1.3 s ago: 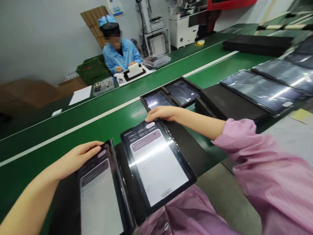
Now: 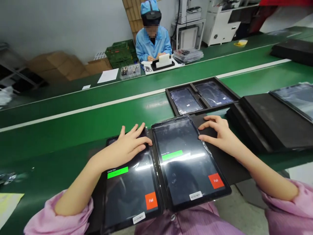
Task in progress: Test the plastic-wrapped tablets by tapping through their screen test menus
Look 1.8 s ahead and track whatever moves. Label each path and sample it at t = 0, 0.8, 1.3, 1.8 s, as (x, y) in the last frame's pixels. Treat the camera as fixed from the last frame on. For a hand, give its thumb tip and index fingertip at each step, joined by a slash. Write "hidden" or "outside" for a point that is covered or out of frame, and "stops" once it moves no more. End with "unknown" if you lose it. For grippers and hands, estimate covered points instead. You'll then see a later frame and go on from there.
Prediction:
left hand: (146, 144)/(149, 147) (146, 140)/(150, 143) (146, 139)/(150, 142) (143, 169)/(150, 131)
right hand: (197, 135)/(199, 131) (199, 136)/(199, 129) (200, 134)/(199, 130) (206, 139)/(191, 131)

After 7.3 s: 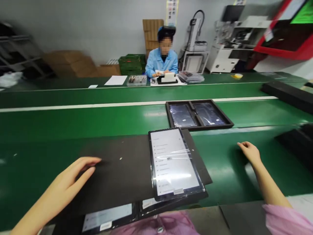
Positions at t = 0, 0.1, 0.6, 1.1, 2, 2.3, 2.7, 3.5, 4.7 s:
left hand: (98, 164)/(101, 162) (108, 168)/(110, 163) (133, 222)/(130, 196) (126, 222)/(123, 194) (169, 184)/(157, 152) (164, 180)/(158, 153) (160, 192)/(149, 154) (155, 190)/(150, 156) (149, 177)/(151, 153)
right hand: (239, 140)/(239, 146) (227, 138)/(227, 143) (166, 186)/(161, 173) (171, 175)/(167, 162) (183, 123)/(175, 123) unknown

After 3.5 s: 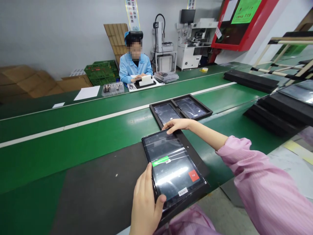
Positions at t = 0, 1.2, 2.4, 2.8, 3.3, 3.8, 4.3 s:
left hand: (165, 199)/(150, 165) (155, 188)/(150, 162) (163, 195)/(150, 165) (164, 195)/(150, 165) (168, 195)/(150, 165) stops
right hand: (166, 136)/(163, 133) (163, 135)/(164, 126) (180, 144)/(178, 137) (181, 144)/(178, 137) (189, 144)/(184, 139) (195, 150)/(180, 147) (187, 161)/(175, 157)

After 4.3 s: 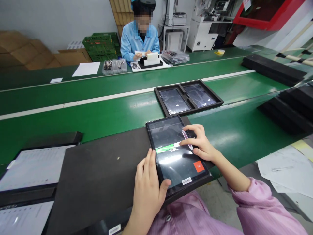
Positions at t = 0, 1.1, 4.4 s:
left hand: (171, 182)/(154, 151) (182, 193)/(170, 156) (219, 161)/(229, 135)
right hand: (194, 151)/(179, 145) (184, 127)/(183, 122) unknown

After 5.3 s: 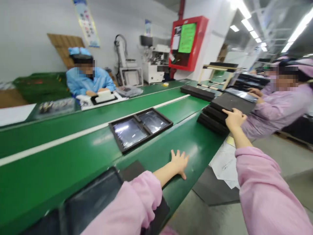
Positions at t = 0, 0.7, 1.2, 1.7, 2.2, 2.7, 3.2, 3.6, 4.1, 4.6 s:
left hand: (185, 184)/(192, 161) (60, 227)/(62, 220) (61, 234)/(59, 225) unknown
right hand: (229, 114)/(223, 112) (121, 192)/(123, 175) (123, 190)/(129, 176) (127, 167)/(130, 176) (138, 231)/(137, 222) (143, 185)/(138, 169) (143, 183)/(140, 167) (144, 183)/(140, 169) outside outside

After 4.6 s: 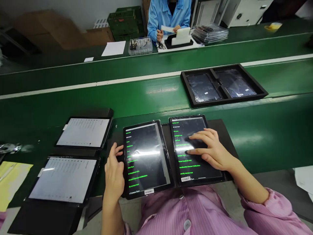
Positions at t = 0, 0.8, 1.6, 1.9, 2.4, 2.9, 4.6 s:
left hand: (120, 160)/(115, 143) (124, 162)/(120, 144) (118, 175)/(125, 153) (148, 149)/(146, 126) (165, 147)/(162, 119) (148, 130)/(149, 128) (149, 127)/(147, 121)
right hand: (205, 158)/(188, 154) (220, 158)/(194, 143) (239, 150)/(206, 130) (212, 120)/(195, 117) (208, 121)/(190, 119) (214, 117)/(194, 122) (190, 129)/(185, 115)

